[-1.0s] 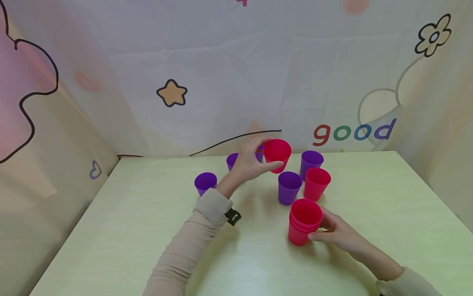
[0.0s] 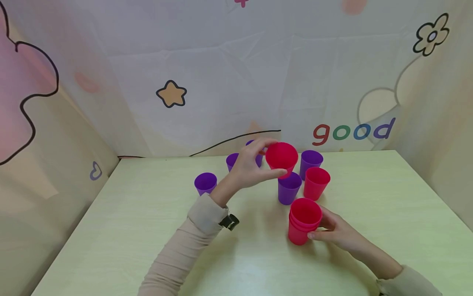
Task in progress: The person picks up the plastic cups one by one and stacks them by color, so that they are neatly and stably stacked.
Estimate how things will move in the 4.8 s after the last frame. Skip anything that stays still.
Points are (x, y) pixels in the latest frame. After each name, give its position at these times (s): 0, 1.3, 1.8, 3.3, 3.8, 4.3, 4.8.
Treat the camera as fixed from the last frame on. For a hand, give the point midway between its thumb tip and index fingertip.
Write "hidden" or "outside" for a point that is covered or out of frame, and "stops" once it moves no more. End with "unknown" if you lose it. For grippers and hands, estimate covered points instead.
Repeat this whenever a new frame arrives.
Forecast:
red plastic cup: (282, 160) (296, 174) (302, 183) (307, 204) (306, 210) stops
left hand: (281, 157) (292, 169) (298, 177) (304, 196) (305, 202) (304, 204) (302, 185)

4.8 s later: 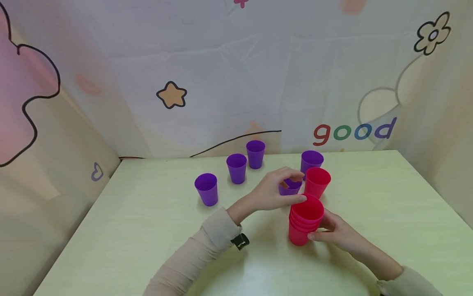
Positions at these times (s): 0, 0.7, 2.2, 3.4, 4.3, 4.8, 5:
red plastic cup: (316, 183) (316, 183) (317, 182) (321, 179) (315, 172) (311, 168) (308, 166)
left hand: (302, 185) (311, 168) (316, 174) (320, 171) (313, 165) (309, 162) (306, 160)

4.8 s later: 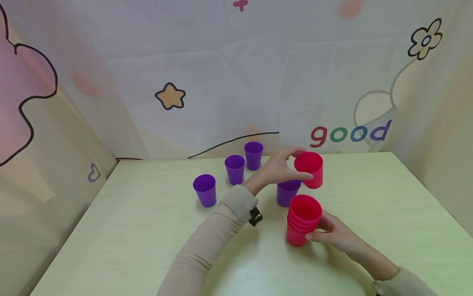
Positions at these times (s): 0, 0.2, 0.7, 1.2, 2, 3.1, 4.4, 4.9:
red plastic cup: (310, 169) (307, 167) (302, 160) (297, 157) (293, 161) (298, 177) (305, 203) (305, 209)
left hand: (306, 163) (304, 161) (296, 154) (290, 152) (285, 155) (291, 171) (303, 195) (305, 201)

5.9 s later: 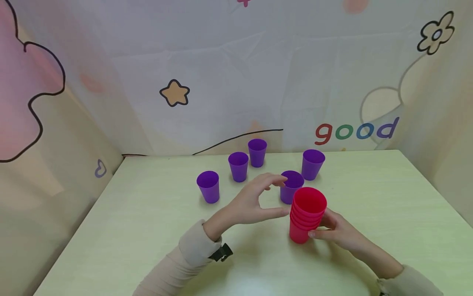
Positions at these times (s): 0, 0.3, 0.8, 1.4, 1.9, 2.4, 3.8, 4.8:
left hand: (286, 193) (270, 192) (239, 194) (212, 185) (210, 177) stops
right hand: (304, 215) (304, 216) (304, 215) (304, 215) (304, 216) (306, 214) (298, 175) (287, 171)

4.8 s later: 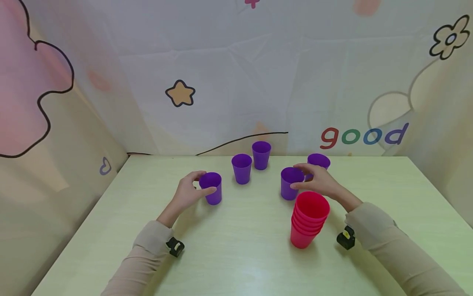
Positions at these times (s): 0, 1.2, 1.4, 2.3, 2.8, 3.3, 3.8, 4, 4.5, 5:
purple plastic cup: (291, 183) (292, 176) (292, 173) (296, 158) (294, 147) (283, 138) (262, 138) (253, 139) (232, 143) (218, 150)
right hand: (291, 174) (291, 166) (292, 164) (296, 148) (295, 138) (284, 130) (264, 130) (255, 131) (234, 136) (220, 142)

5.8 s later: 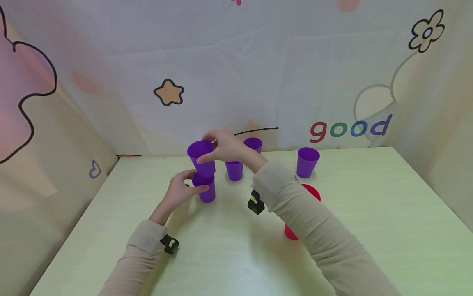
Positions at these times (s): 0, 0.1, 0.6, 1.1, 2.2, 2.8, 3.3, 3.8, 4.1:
purple plastic cup: (202, 159) (203, 160) (203, 163) (201, 167) (204, 178) stops
right hand: (206, 151) (206, 152) (207, 156) (204, 160) (208, 172) stops

